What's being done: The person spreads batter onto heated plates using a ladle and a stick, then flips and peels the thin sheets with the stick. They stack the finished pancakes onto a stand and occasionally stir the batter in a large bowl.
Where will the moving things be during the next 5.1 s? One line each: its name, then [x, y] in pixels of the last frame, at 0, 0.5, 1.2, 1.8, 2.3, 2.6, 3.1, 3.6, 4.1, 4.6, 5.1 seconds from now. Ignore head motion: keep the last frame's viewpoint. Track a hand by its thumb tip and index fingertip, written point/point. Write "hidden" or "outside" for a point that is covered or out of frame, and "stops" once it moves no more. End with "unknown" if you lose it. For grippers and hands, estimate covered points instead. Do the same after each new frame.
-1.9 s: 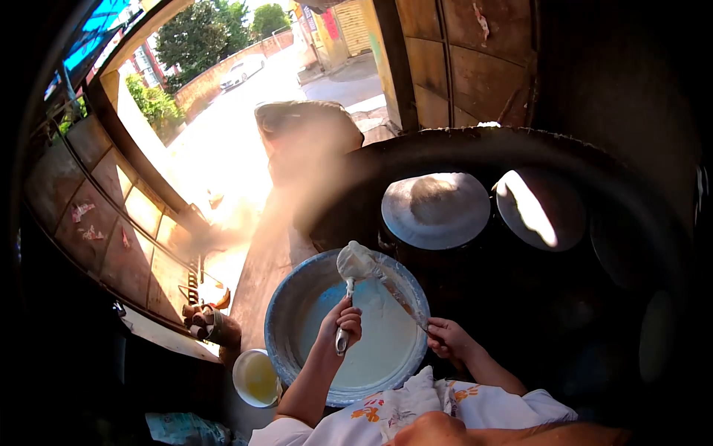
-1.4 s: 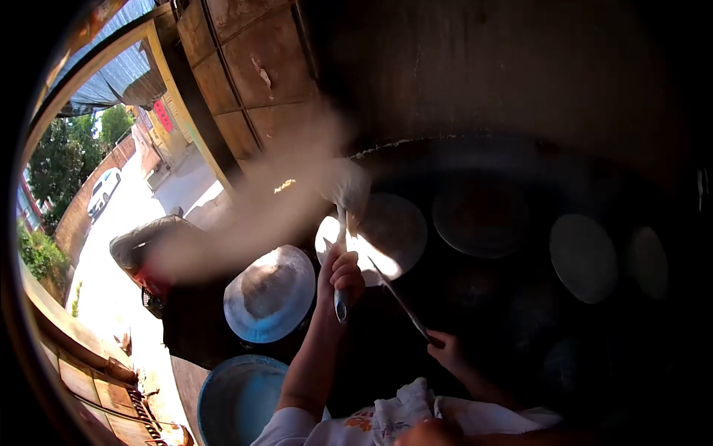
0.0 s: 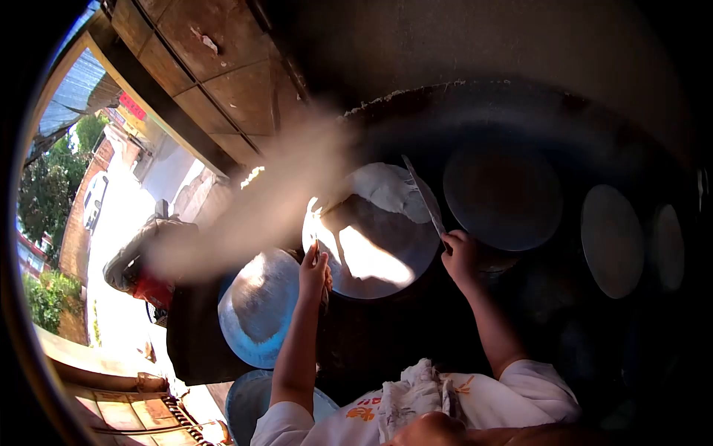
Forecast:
metal ladle: [317, 248] [327, 273] [356, 274] [330, 296] [344, 311] [356, 295] [300, 343] [284, 383] [372, 286] [367, 271] [402, 299]
flat wooden spreading stick: [426, 205] [385, 207] [365, 220] [376, 226] [359, 220] [397, 204] [336, 307] [401, 276] [413, 260] [441, 249] [398, 266]
left hand: [326, 255]/[317, 241] [323, 289]/[329, 307] [358, 290]/[371, 292] [352, 320]/[333, 302] [360, 316]/[344, 311] [370, 311]/[354, 297] [300, 352]/[307, 372] [291, 392]/[286, 380] [374, 308]/[373, 285] [366, 271]/[364, 287] [395, 304]/[389, 324]
right hand: [441, 249]/[438, 238] [410, 231]/[402, 222] [402, 215]/[389, 213] [417, 207]/[401, 210] [413, 194]/[398, 198] [446, 187]/[433, 186] [346, 322]/[342, 313] [401, 291]/[399, 281] [440, 285]/[436, 273] [470, 264]/[464, 255] [432, 302]/[430, 288]

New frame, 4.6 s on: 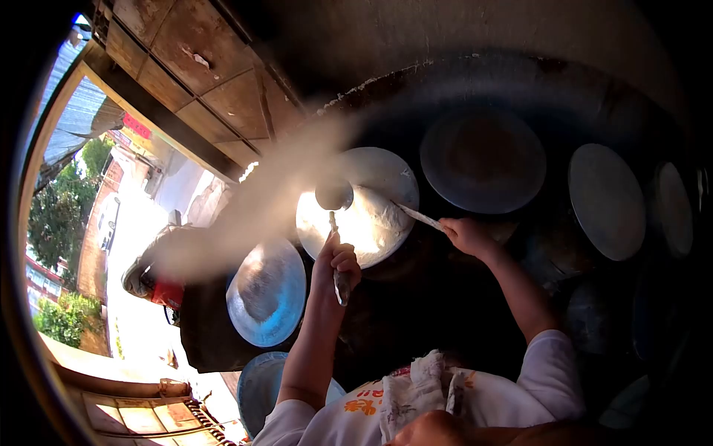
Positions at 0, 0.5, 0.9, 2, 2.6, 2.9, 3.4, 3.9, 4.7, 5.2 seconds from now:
metal ladle: [334, 232] [368, 256] [227, 271] [239, 280] [232, 321] [225, 340] [224, 337] [222, 347] [235, 352] [261, 328]
flat wooden spreading stick: [414, 214] [367, 229] [408, 206] [278, 259] [266, 262] [246, 285] [244, 286] [239, 296] [249, 274] [287, 271]
left hand: [334, 232]/[332, 245] [364, 262]/[359, 281] [215, 267]/[218, 291] [243, 287]/[240, 279] [241, 327]/[233, 317] [230, 350]/[230, 357] [233, 346]/[224, 338] [231, 351]/[223, 347] [239, 357]/[240, 358] [269, 334]/[262, 327]
right hand: [445, 227]/[440, 219] [404, 262]/[400, 249] [432, 249]/[432, 238] [307, 283]/[299, 277] [291, 284]/[284, 279] [271, 289]/[264, 289] [268, 281]/[263, 283] [268, 276]/[262, 281] [283, 255]/[275, 259] [329, 266]/[319, 267]

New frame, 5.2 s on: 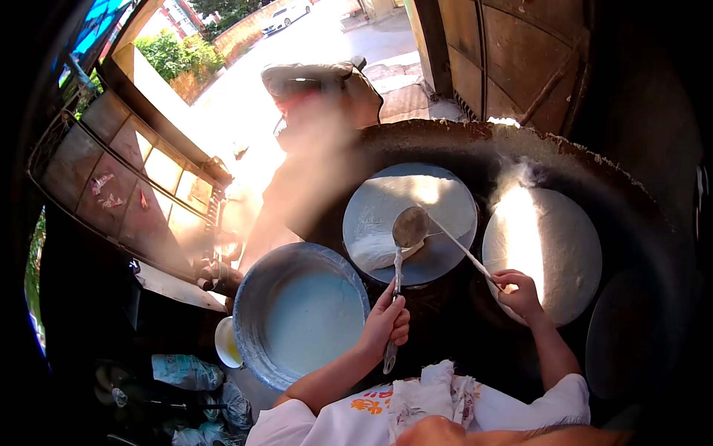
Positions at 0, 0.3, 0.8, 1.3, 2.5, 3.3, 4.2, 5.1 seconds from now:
metal ladle: [398, 279] [265, 287] [252, 296] [319, 270] [402, 258] [457, 350] [647, 357] [646, 311]
flat wooden spreading stick: [463, 250] [342, 267] [393, 278] [427, 269] [425, 274] [429, 367] [639, 382] [651, 346]
left hand: [403, 297]/[396, 275] [265, 299]/[265, 282] [251, 308]/[253, 292] [317, 298]/[321, 275] [410, 263]/[405, 265] [429, 367]/[462, 348] [649, 359]/[651, 356] [625, 323]/[642, 316]
right hand: [498, 290]/[493, 283] [342, 284]/[345, 281] [382, 298]/[390, 287] [435, 306]/[436, 293] [426, 308]/[424, 302] [432, 399]/[440, 384] [607, 401]/[618, 397] [624, 379]/[632, 371]

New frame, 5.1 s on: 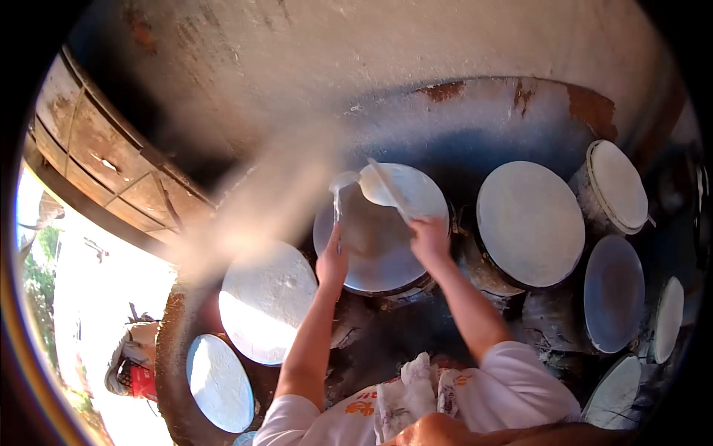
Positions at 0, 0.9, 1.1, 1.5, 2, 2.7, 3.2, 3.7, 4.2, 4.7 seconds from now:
metal ladle: [338, 212] [344, 254] [347, 277] [375, 295] [381, 301] [348, 309] [282, 364] [287, 362] [361, 286] [428, 217]
flat wooden spreading stick: [393, 194] [375, 197] [376, 210] [369, 223] [365, 225] [440, 253] [370, 315] [425, 313] [452, 251] [426, 219]
left hand: [341, 241]/[336, 222] [367, 266]/[342, 255] [374, 294]/[348, 283] [404, 320]/[380, 307] [410, 328]/[384, 314] [358, 330]/[344, 308] [285, 372]/[277, 347] [301, 379]/[282, 350] [374, 310]/[356, 282] [431, 233]/[431, 217]
right hand: [418, 235]/[414, 223] [414, 212]/[404, 210] [426, 206]/[412, 206] [418, 206]/[405, 208] [414, 205]/[397, 208] [492, 258]/[483, 257] [373, 336]/[375, 325] [435, 333]/[434, 322] [480, 278]/[473, 270] [451, 254]/[448, 239]

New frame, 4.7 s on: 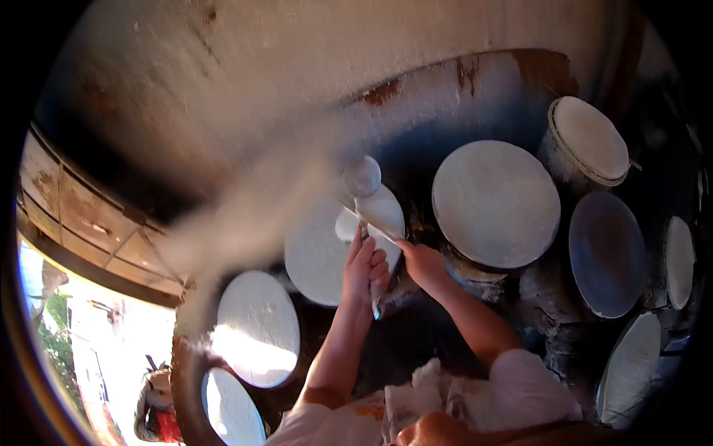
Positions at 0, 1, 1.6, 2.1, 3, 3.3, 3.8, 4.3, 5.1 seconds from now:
metal ladle: [362, 225] [331, 286] [578, 389] [666, 310] [684, 254] [685, 253] [661, 274] [644, 261] [625, 221]
flat wooden spreading stick: [375, 225] [367, 263] [576, 348] [626, 366] hidden hidden [658, 333] [642, 303] [641, 259]
thin round browned pancake: [629, 368] [629, 368] [629, 368] [640, 366] [692, 257] [680, 263] stops
left hand: [366, 241]/[366, 224] [326, 286]/[325, 305] [562, 382]/[601, 381] [664, 303]/[661, 320] [682, 252]/[680, 263] [683, 255]/[683, 268] [661, 281]/[658, 274] [645, 270]/[644, 258] [609, 236]/[620, 224]
right hand: [409, 254]/[402, 240] [390, 276]/[385, 262] [560, 386]/[569, 377] [620, 402]/[621, 401] unknown

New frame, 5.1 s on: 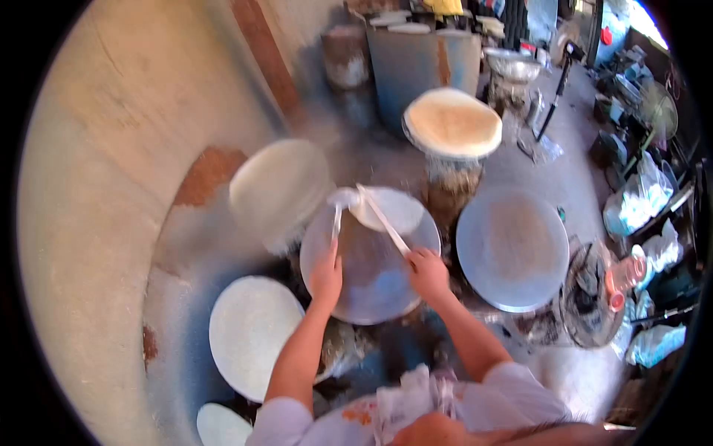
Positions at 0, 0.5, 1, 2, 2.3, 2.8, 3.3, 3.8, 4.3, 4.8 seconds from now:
metal ladle: [336, 229] [307, 255] [333, 289] [386, 305] [393, 315] [362, 324] [313, 399] [297, 420] [308, 414] [367, 339]
flat wooden spreading stick: [388, 225] [388, 217] [381, 197] [341, 237] [351, 247] [410, 246] [356, 338] [411, 336] [439, 309] [454, 258]
left hand: [339, 258]/[335, 238] [320, 267]/[310, 255] [358, 303]/[332, 294] [417, 340]/[394, 329] [425, 349]/[401, 337] [384, 352]/[364, 334] [309, 404]/[308, 396] [300, 430]/[294, 413] [325, 432]/[305, 409] [383, 355]/[362, 333]
right hand: [417, 266]/[411, 255] [424, 248]/[416, 242] [421, 215]/[413, 213] [386, 220]/[377, 223] [407, 232]/[393, 235] [445, 228]/[431, 228] [381, 355]/[374, 342] [418, 355]/[419, 347] [456, 327]/[451, 320] [468, 264]/[458, 263]

